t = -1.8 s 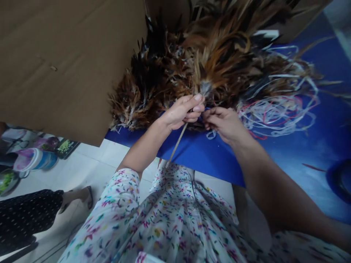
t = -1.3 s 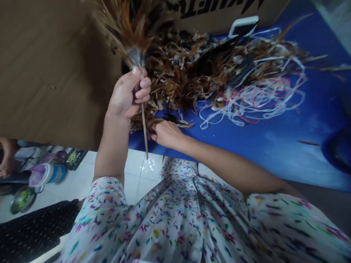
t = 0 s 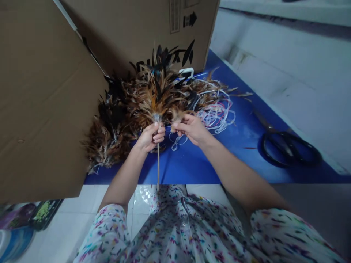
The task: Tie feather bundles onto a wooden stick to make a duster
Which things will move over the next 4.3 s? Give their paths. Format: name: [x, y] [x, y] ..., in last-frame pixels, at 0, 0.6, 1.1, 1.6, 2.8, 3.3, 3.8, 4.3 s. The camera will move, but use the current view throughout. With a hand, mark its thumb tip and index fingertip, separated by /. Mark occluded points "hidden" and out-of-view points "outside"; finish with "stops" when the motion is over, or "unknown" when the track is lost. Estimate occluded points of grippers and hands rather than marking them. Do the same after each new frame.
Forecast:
feather duster on wooden stick: [156, 107] [166, 114] [168, 116] [170, 119] [169, 122] [168, 122] [167, 115] [182, 122]
small light brown feather bundle: [177, 117] [174, 122] [173, 124] [172, 126] [172, 127] [172, 128] [173, 121] hidden
left hand: [161, 120]/[161, 126] [168, 128]/[167, 135] [171, 131]/[169, 137] [173, 131]/[172, 138] [170, 131]/[167, 139] [172, 131]/[169, 140] [169, 129]/[166, 136] [175, 139]/[171, 147]
right hand: [171, 125]/[175, 123] [167, 128]/[174, 128] [166, 132]/[174, 129] [164, 132]/[173, 130] [168, 132]/[172, 131] [167, 133]/[173, 127] [165, 127]/[172, 131] [171, 134]/[165, 134]

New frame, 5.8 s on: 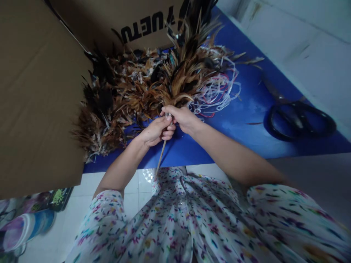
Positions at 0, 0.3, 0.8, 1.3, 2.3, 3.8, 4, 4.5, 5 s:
feather duster on wooden stick: [174, 95] [157, 91] [94, 91] [83, 95] [74, 99] [100, 101] [115, 96] [144, 88] [147, 96]
thin brown feather tuft: hidden hidden hidden hidden hidden [143, 117] [152, 109] [172, 120] [177, 129]
left hand: [177, 114]/[173, 123] [163, 103]/[160, 113] [97, 98]/[102, 108] [89, 100]/[94, 114] [78, 109]/[84, 116] [107, 110]/[109, 118] [122, 107]/[123, 115] [149, 100]/[149, 107] [152, 106]/[151, 112]
right hand: [162, 108]/[163, 114] [164, 99]/[164, 107] [143, 141]/[139, 142] [127, 134]/[127, 137] unknown

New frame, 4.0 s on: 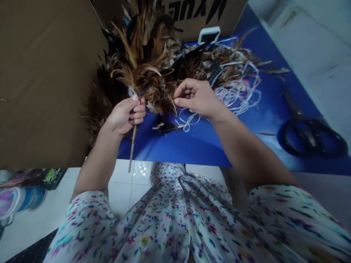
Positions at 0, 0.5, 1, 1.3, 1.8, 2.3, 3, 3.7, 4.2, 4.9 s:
feather duster on wooden stick: [138, 80] [167, 77] [168, 86] [169, 88] [176, 93] [179, 95] [181, 98] [183, 99] [186, 100] [178, 92]
thin brown feather tuft: [171, 101] [190, 116] [190, 126] [190, 127] hidden hidden hidden hidden hidden hidden
left hand: [142, 93]/[141, 102] [169, 91]/[168, 99] [170, 98]/[168, 105] [172, 101]/[171, 108] [178, 106]/[175, 112] [179, 110]/[178, 116] [182, 111]/[173, 118] [184, 111]/[177, 119] [186, 116]/[177, 123] [180, 107]/[173, 113]
right hand: [172, 103]/[175, 99] [199, 115]/[196, 114] [196, 128]/[195, 127] [200, 125]/[199, 126] [202, 124]/[204, 126] [194, 106]/[192, 114] [187, 113]/[188, 119] [182, 114]/[181, 116] [183, 115]/[181, 119] [190, 104]/[190, 101]

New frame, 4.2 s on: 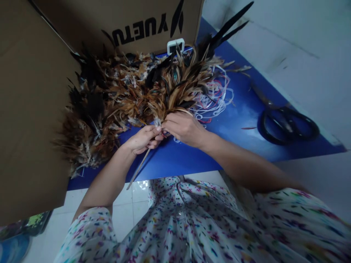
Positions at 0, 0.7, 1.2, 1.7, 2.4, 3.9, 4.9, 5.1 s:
feather duster on wooden stick: [163, 111] [153, 105] [115, 92] [119, 92] [117, 90] [147, 99] [151, 104] [152, 105]
small dark brown feather bundle: hidden hidden [153, 141] [156, 128] [165, 105] [163, 110] [163, 113] [163, 113]
left hand: [166, 128]/[160, 135] [158, 121]/[154, 126] [117, 101]/[120, 110] [122, 102]/[125, 111] [123, 103]/[124, 111] [153, 116]/[144, 125] [159, 121]/[149, 129] [159, 123]/[150, 130]
right hand: [164, 126]/[163, 130] [168, 115]/[168, 112] [161, 137]/[159, 138] [165, 133]/[166, 132] [163, 120]/[171, 120] [157, 116]/[157, 116] stops

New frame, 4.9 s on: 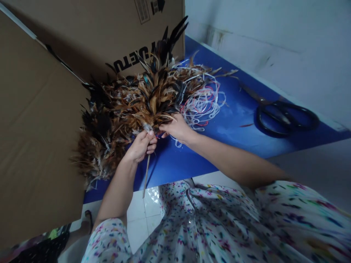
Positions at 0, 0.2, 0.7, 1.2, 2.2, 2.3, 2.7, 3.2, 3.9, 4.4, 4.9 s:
feather duster on wooden stick: [151, 117] [151, 117] [153, 118] [153, 118] [151, 117] [148, 116] [144, 116] stops
small dark brown feather bundle: [162, 123] [162, 123] [162, 124] [162, 125] [160, 123] [157, 122] [153, 122] stops
left hand: [158, 131]/[151, 138] [159, 132]/[153, 139] [159, 132]/[158, 139] [159, 131]/[160, 138] [158, 130]/[154, 137] [156, 130]/[152, 136] [153, 127]/[151, 133] stops
right hand: [157, 127]/[157, 124] [157, 128]/[156, 124] [160, 130]/[159, 129] [158, 131]/[159, 129] [163, 129]/[165, 126] [179, 125]/[178, 122] [206, 124]/[205, 126] [224, 86]/[231, 87] outside [231, 80]/[226, 79] [248, 92]/[245, 94]

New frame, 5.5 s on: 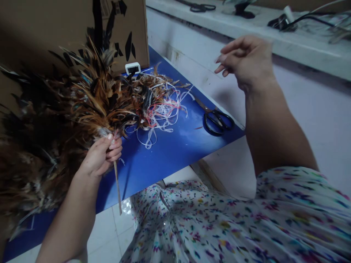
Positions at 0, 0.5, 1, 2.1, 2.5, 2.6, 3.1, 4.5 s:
feather duster on wooden stick: [106, 121] [107, 122] [107, 121] [105, 120] [100, 119] [100, 119] [99, 119] [102, 120]
tangle of white and pink strings: [165, 112] [166, 112] [166, 112] [169, 110] [169, 110] [169, 108] [168, 109] [174, 109]
left hand: [117, 134]/[116, 141] [117, 134]/[116, 142] [118, 135]/[117, 142] [116, 135]/[116, 140] [113, 132]/[111, 141] stops
right hand: [216, 61]/[225, 53] [199, 97]/[196, 98] [190, 101]/[188, 103] [187, 73]/[184, 67] [158, 124]/[157, 124] [159, 118]/[159, 121] [151, 111]/[146, 114] [155, 107]/[153, 106]

